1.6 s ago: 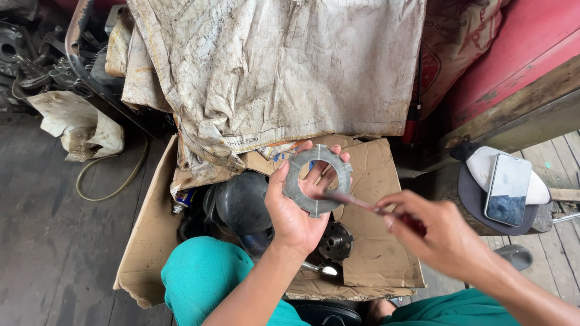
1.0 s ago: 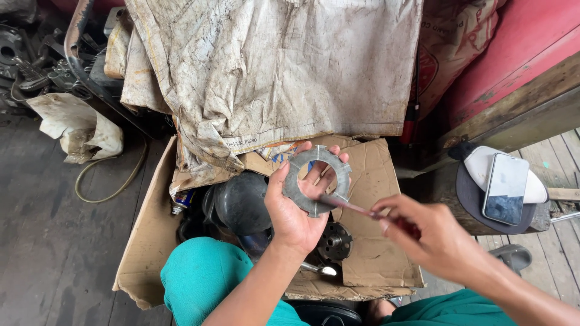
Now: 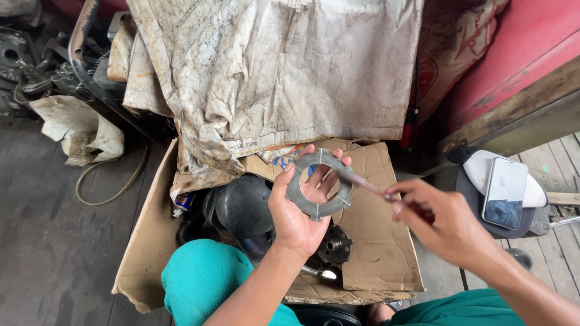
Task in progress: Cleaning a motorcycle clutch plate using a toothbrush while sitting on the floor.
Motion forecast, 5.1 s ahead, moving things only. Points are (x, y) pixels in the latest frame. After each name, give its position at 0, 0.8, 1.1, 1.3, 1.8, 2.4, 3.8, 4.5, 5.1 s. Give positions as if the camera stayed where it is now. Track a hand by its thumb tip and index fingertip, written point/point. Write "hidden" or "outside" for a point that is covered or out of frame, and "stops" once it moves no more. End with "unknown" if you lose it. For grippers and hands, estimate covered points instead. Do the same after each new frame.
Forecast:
grey metal clutch plate ring: (319, 184) (320, 181) (322, 181) (328, 186) (342, 199) (342, 197) (331, 182) (331, 183) (327, 184)
red toothbrush: (384, 194) (374, 214) (374, 213) (395, 179) (368, 208) (369, 207) (363, 197) (363, 198) (358, 200)
left hand: (291, 169)/(310, 147) (292, 167)/(309, 145) (295, 167)/(312, 146) (303, 168)/(323, 150) (324, 173)/(349, 164) (340, 186)/(344, 162) (327, 172)/(327, 146) (328, 172)/(328, 146) (323, 174)/(323, 147)
right hand: (395, 217)/(387, 196) (391, 225)/(381, 207) (390, 222)/(379, 205) (403, 202)/(396, 179) (385, 219)/(375, 205) (378, 222)/(370, 207) (485, 165)/(536, 169) (485, 164)/(526, 176) (509, 130)/(535, 140)

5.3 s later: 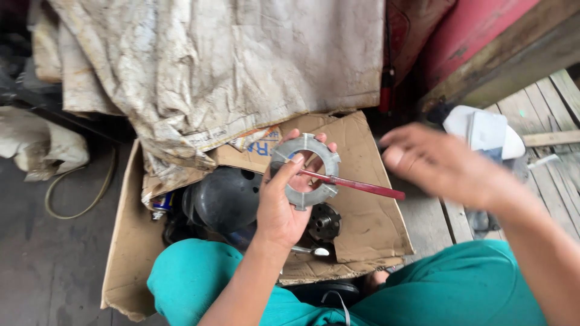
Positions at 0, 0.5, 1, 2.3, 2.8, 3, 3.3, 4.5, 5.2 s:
red toothbrush: (339, 181) (327, 179) (342, 180) (335, 179) (336, 182) (336, 182) (337, 182) (336, 183) (334, 186)
left hand: (300, 163)/(295, 132) (296, 165)/(289, 131) (288, 151)/(294, 132) (303, 158)/(303, 131) (306, 161)/(306, 133) (307, 161)/(306, 134) (306, 161)/(305, 133) (305, 162)/(303, 134) (302, 164)/(299, 137)
right hand: (398, 154)/(394, 140) (352, 192)/(347, 185) (361, 191)/(357, 179) (459, 104)/(494, 89) (457, 117)/(506, 107) (459, 115)/(505, 106) (458, 110)/(510, 103) (459, 119)/(518, 93) (458, 114)/(520, 87)

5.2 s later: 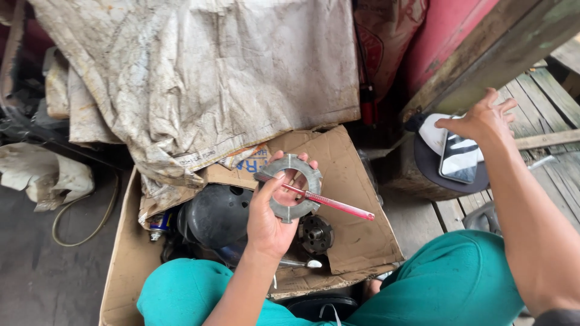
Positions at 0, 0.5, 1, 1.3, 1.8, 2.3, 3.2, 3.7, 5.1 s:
grey metal clutch plate ring: (289, 188) (282, 188) (266, 184) (262, 183) (256, 196) (252, 206) (223, 199) (260, 209) (263, 191)
red toothbrush: (314, 197) (300, 192) (334, 198) (331, 205) (342, 220) (375, 251) (317, 208) (323, 191) (346, 185)
left hand: (282, 178)/(279, 153) (278, 176)/(271, 153) (231, 171)/(252, 151) (220, 174)/(249, 149) (209, 190)/(246, 160) (211, 201)/(245, 173) (174, 193)/(207, 161) (220, 196)/(246, 170) (225, 179)/(251, 157)
right hand: (436, 124)/(492, 96) (320, 205)/(318, 170) (352, 209)/(344, 202) (348, 216)/(340, 211) (359, 232)/(346, 222) (382, 258)/(375, 256) (337, 218)/(330, 211) (338, 206)/(333, 198) (360, 199)/(357, 198)

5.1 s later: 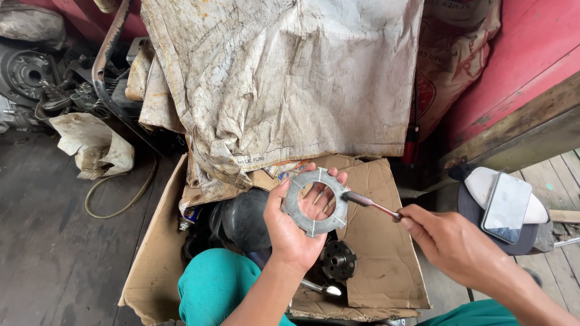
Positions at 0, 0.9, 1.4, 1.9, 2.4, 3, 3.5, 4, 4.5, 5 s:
red toothbrush: (392, 214) (385, 224) (391, 212) (383, 225) (384, 219) (387, 214) (381, 226) (383, 221) (389, 216) (379, 228)
right hand: (406, 230)/(401, 229) (400, 235)/(395, 236) (405, 226)/(400, 227) (397, 236)/(394, 237) (400, 234)/(395, 233) (400, 231)/(395, 230) (397, 239)/(392, 237) (399, 234)/(395, 229) (401, 231)/(398, 232) (395, 238)/(391, 238)

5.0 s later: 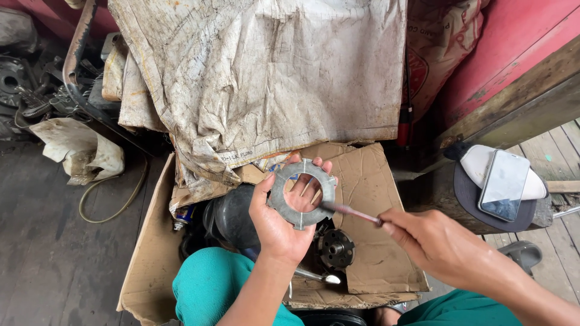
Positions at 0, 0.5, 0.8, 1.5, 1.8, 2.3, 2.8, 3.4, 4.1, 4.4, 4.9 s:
grey metal clutch plate ring: (303, 194) (304, 193) (304, 193) (311, 184) (315, 206) (311, 200) (311, 201) (324, 211) (331, 220) stops
red toothbrush: (373, 219) (379, 207) (377, 212) (390, 190) (381, 223) (369, 241) (383, 218) (378, 217) (365, 227) stops
left hand: (272, 177)/(295, 158) (272, 177)/(296, 158) (273, 178)/(296, 156) (276, 167)/(304, 148) (278, 187)/(309, 170) (275, 186)/(306, 166) (279, 186)/(309, 164) (300, 192)/(332, 175) (310, 188)/(348, 185) (310, 190)/(348, 186) (315, 192)/(350, 186)
right hand: (391, 229)/(387, 228) (394, 224)/(390, 221) (391, 226)/(388, 225) (408, 208)/(404, 207) (397, 241)/(392, 240) (389, 255)/(383, 250) (399, 234)/(393, 230) (391, 230)/(385, 225) (380, 245)/(374, 240) stops

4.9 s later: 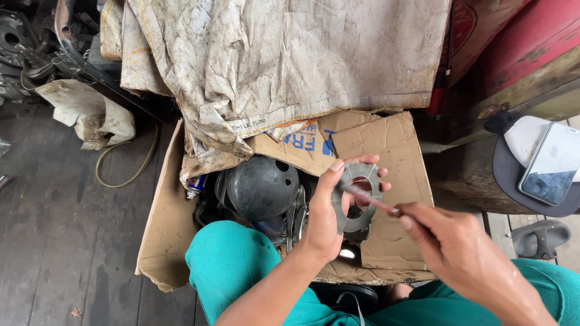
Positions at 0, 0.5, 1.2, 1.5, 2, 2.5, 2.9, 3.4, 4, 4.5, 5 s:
grey metal clutch plate ring: (356, 197) (353, 196) (353, 196) (352, 196) (355, 196) (351, 197) (354, 196) (351, 194) (353, 196) (323, 177) (317, 175)
red toothbrush: (388, 209) (394, 203) (394, 202) (393, 203) (382, 220) (393, 206) (388, 207) (382, 216) (381, 219) (392, 215) (382, 223)
left hand: (336, 165)/(375, 159) (333, 165)/(372, 157) (332, 164)/(372, 157) (332, 164)/(373, 158) (334, 165)/(371, 159) (332, 164)/(370, 158) (333, 164)/(372, 158) (331, 162)/(370, 157) (331, 163)/(369, 158) (287, 157)/(324, 135) (274, 159)/(310, 133)
right hand: (409, 226)/(401, 217) (414, 223)/(406, 216) (411, 223)/(403, 217) (412, 224)/(401, 215) (402, 232)/(394, 228) (410, 226)/(400, 218) (408, 227)/(398, 220) (402, 232)/(395, 231) (401, 234)/(393, 231) (409, 232)/(402, 230) (401, 236)/(395, 236)

